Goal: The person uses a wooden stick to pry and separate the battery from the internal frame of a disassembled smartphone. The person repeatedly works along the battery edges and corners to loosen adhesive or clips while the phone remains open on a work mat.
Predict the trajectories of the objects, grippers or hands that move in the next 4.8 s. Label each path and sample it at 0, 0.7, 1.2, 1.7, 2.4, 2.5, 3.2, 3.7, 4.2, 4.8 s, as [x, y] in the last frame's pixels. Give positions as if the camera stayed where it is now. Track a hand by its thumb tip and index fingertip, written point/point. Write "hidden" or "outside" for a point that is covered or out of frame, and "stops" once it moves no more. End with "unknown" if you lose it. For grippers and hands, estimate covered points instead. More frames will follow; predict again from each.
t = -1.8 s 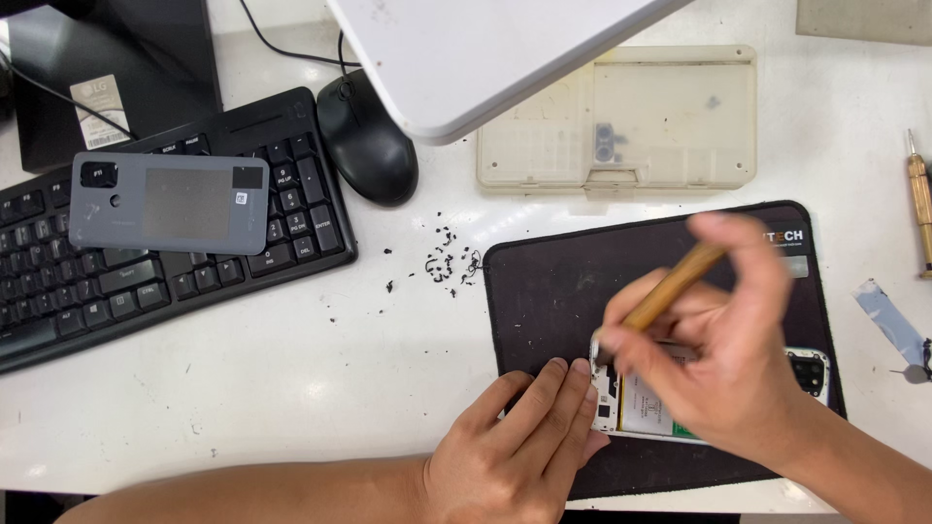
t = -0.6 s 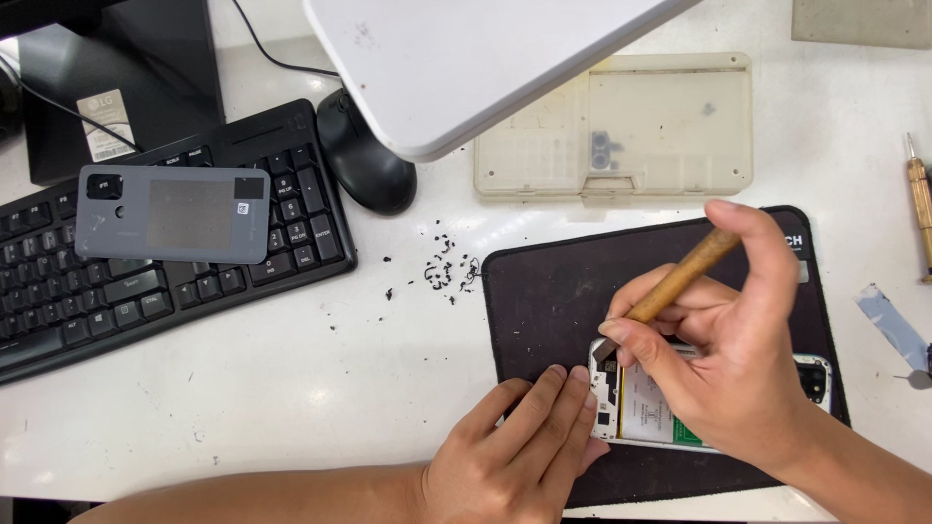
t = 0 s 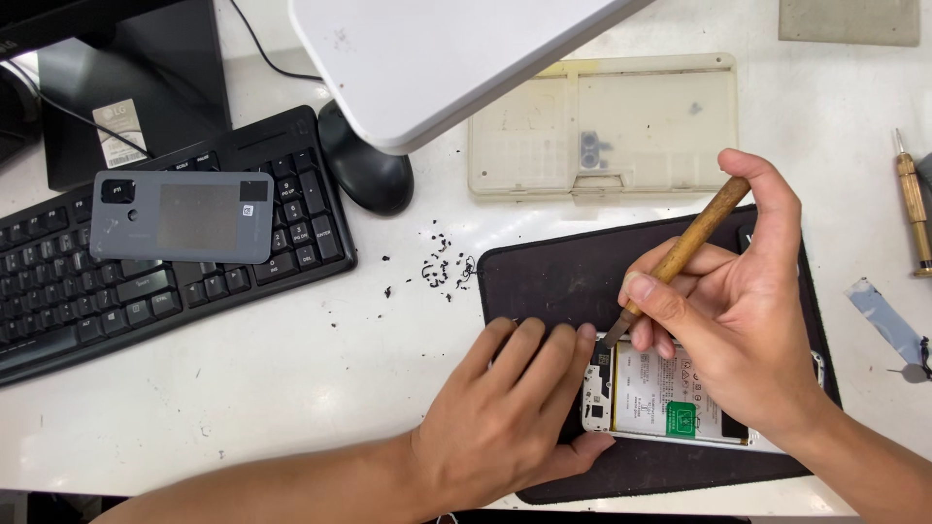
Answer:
wooden-handled pry tool: [679, 256] [675, 259] [675, 265] [635, 303] [642, 298] [632, 305] [635, 302] [624, 325] [618, 330] [638, 311]
left hand: [604, 440]/[583, 331] [597, 441]/[587, 345] [593, 442]/[555, 379] [585, 456]/[580, 345] [587, 459]/[573, 348] stops
right hand: [643, 278]/[718, 158] [639, 289]/[711, 167] [638, 298]/[709, 174] [601, 346]/[655, 221] [608, 331]/[674, 218] [598, 342]/[654, 222] [603, 334]/[662, 216] [602, 366]/[637, 248] [600, 358]/[641, 246] [599, 359]/[648, 246]

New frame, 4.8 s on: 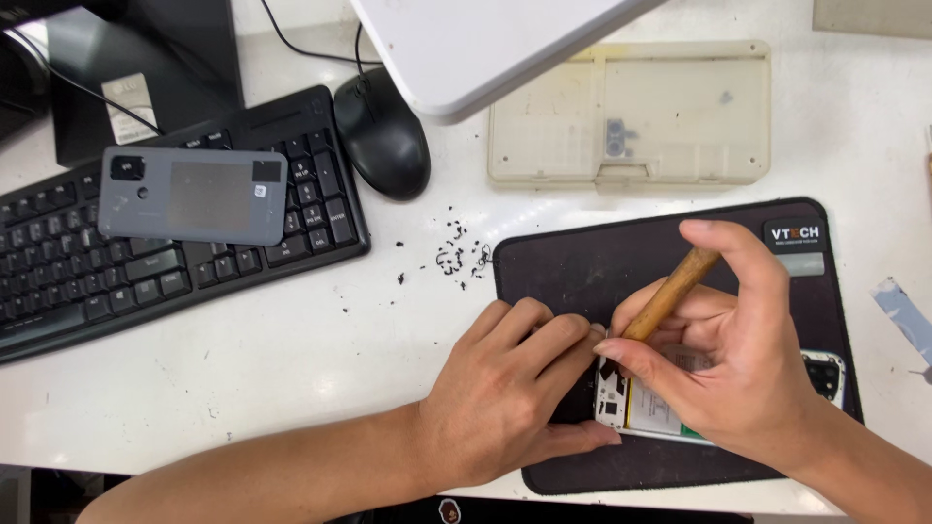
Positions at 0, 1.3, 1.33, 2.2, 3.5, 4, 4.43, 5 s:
wooden-handled pry tool: [663, 303] [714, 250] [714, 251] [720, 277] [696, 286] [677, 298] [671, 304] [668, 310]
opened smartphone with exposed battery: [718, 394] [741, 378] [741, 378] [751, 380] [746, 366] stops
left hand: [604, 450]/[596, 345] outside/[496, 436] [523, 523]/[511, 421] [624, 426]/[645, 311] [624, 426]/[632, 303] stops
right hand: [618, 351]/[676, 236] [669, 284]/[742, 150] [669, 285]/[741, 151] [673, 315]/[770, 181] [656, 330]/[720, 210] [648, 342]/[697, 217] [644, 347]/[688, 221] [645, 352]/[689, 227]

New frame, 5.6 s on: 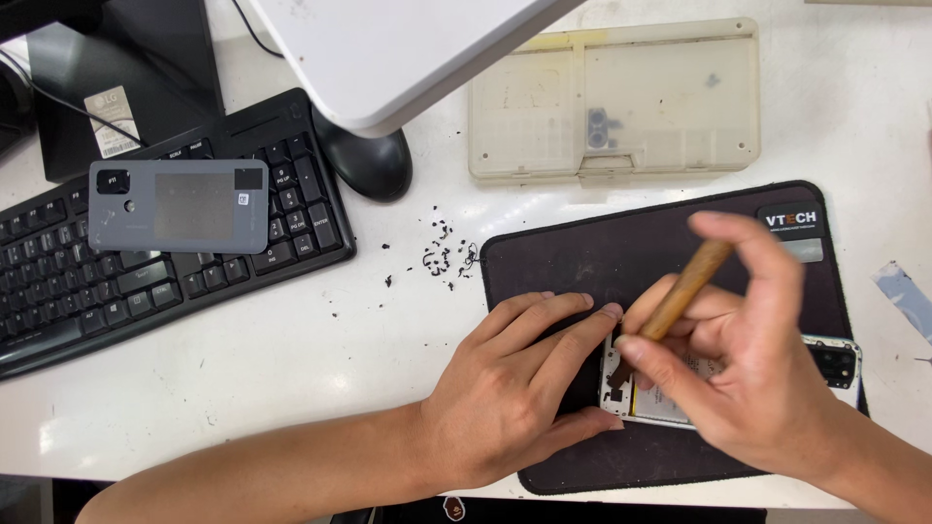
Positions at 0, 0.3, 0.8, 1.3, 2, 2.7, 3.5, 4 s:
wooden-handled pry tool: [671, 307] [644, 325] [656, 311] [659, 314] [666, 304] [657, 314] [672, 301] [644, 326]
right hand: [637, 354]/[684, 234] [622, 370]/[658, 244] [628, 360]/[671, 232] [635, 354]/[686, 231] [634, 347]/[695, 226] [620, 352]/[681, 229] [627, 357]/[683, 236] [624, 368]/[654, 241]

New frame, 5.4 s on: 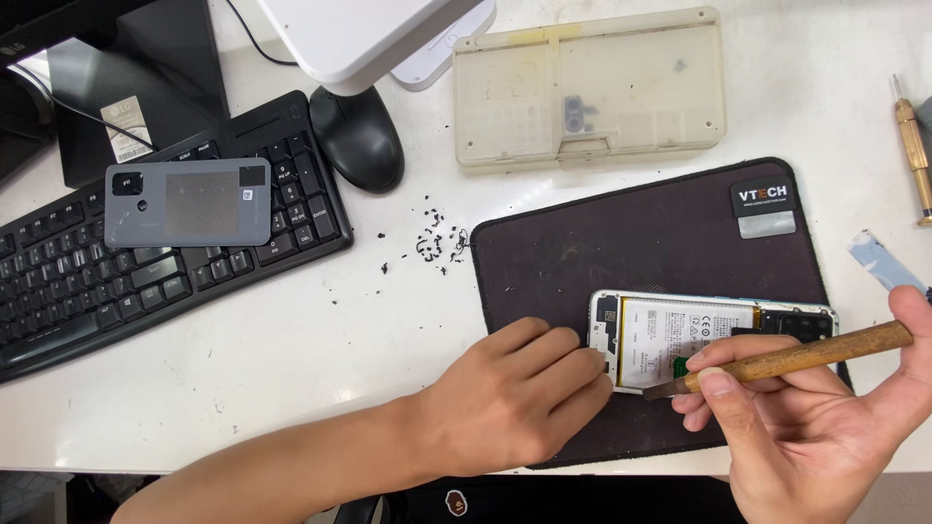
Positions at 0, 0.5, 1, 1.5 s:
left hand: [575, 403]/[592, 380] [571, 399]/[566, 379] [565, 398]/[572, 379] [574, 372]/[579, 345]
right hand: [713, 360]/[897, 284] [703, 363]/[886, 287] [695, 368]/[875, 292] [695, 368]/[867, 289]

